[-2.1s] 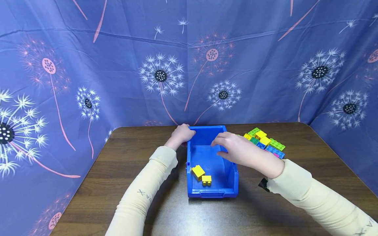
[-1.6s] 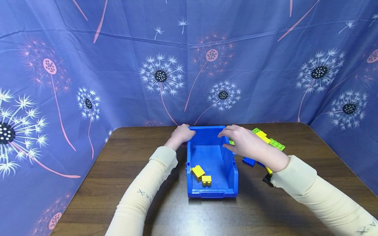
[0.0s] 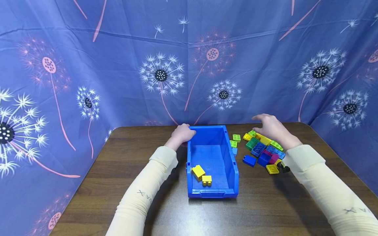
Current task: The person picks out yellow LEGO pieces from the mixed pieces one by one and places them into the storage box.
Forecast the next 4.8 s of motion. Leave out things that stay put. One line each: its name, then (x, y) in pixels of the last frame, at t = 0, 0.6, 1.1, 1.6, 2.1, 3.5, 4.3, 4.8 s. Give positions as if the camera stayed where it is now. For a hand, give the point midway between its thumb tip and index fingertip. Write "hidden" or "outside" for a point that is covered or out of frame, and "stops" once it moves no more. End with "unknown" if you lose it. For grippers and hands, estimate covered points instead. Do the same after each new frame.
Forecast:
yellow LEGO brick: (260, 136) (260, 136) (260, 136) (258, 135) (257, 134) (254, 129) (251, 125) (247, 126)
right hand: (257, 125) (263, 125) (263, 130) (261, 133) (261, 135) (257, 128) (253, 125) (249, 125)

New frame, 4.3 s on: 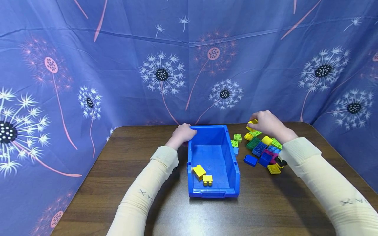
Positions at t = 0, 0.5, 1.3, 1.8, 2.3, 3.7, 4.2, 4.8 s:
yellow LEGO brick: (252, 125) (248, 126) (242, 130) (234, 140) (227, 155) (216, 175) (213, 180) (210, 182)
right hand: (254, 125) (250, 125) (243, 131) (234, 141) (226, 157) (215, 180) (215, 184) (214, 184)

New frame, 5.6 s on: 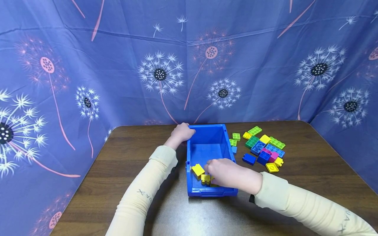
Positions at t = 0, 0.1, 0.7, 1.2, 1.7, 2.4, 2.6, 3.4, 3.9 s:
right hand: (211, 180) (211, 180) (214, 170) (219, 156) (227, 142) (241, 129) (244, 128) (249, 128) (249, 132)

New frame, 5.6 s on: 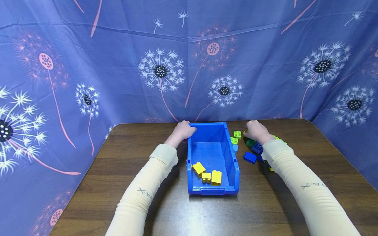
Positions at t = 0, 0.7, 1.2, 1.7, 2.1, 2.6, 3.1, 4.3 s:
small yellow square LEGO brick: (246, 132) (247, 126) (248, 123) (245, 122) (241, 124) (236, 129) (229, 135) (210, 163)
right hand: (250, 133) (250, 127) (250, 124) (246, 122) (241, 124) (235, 130) (227, 137) (208, 167)

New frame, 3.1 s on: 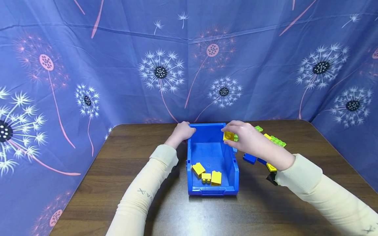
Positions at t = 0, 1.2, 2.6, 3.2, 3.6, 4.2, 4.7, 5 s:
small yellow square LEGO brick: (229, 136) (210, 164) (202, 176) (197, 182) stops
right hand: (227, 138) (208, 168) (200, 180) (200, 178) (203, 172) (217, 154) (236, 139) (245, 135)

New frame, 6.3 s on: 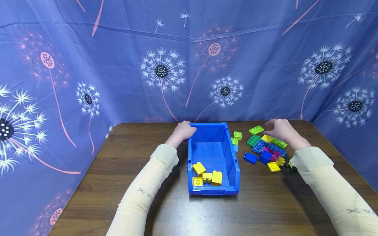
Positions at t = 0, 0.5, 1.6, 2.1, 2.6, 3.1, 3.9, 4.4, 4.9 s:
yellow LEGO brick: (267, 138) (267, 138) (265, 137) (267, 136) (267, 134) (266, 131) (261, 128) (257, 127) (251, 127)
right hand: (271, 130) (271, 135) (269, 138) (271, 135) (272, 133) (270, 129) (264, 126) (260, 126) (253, 125)

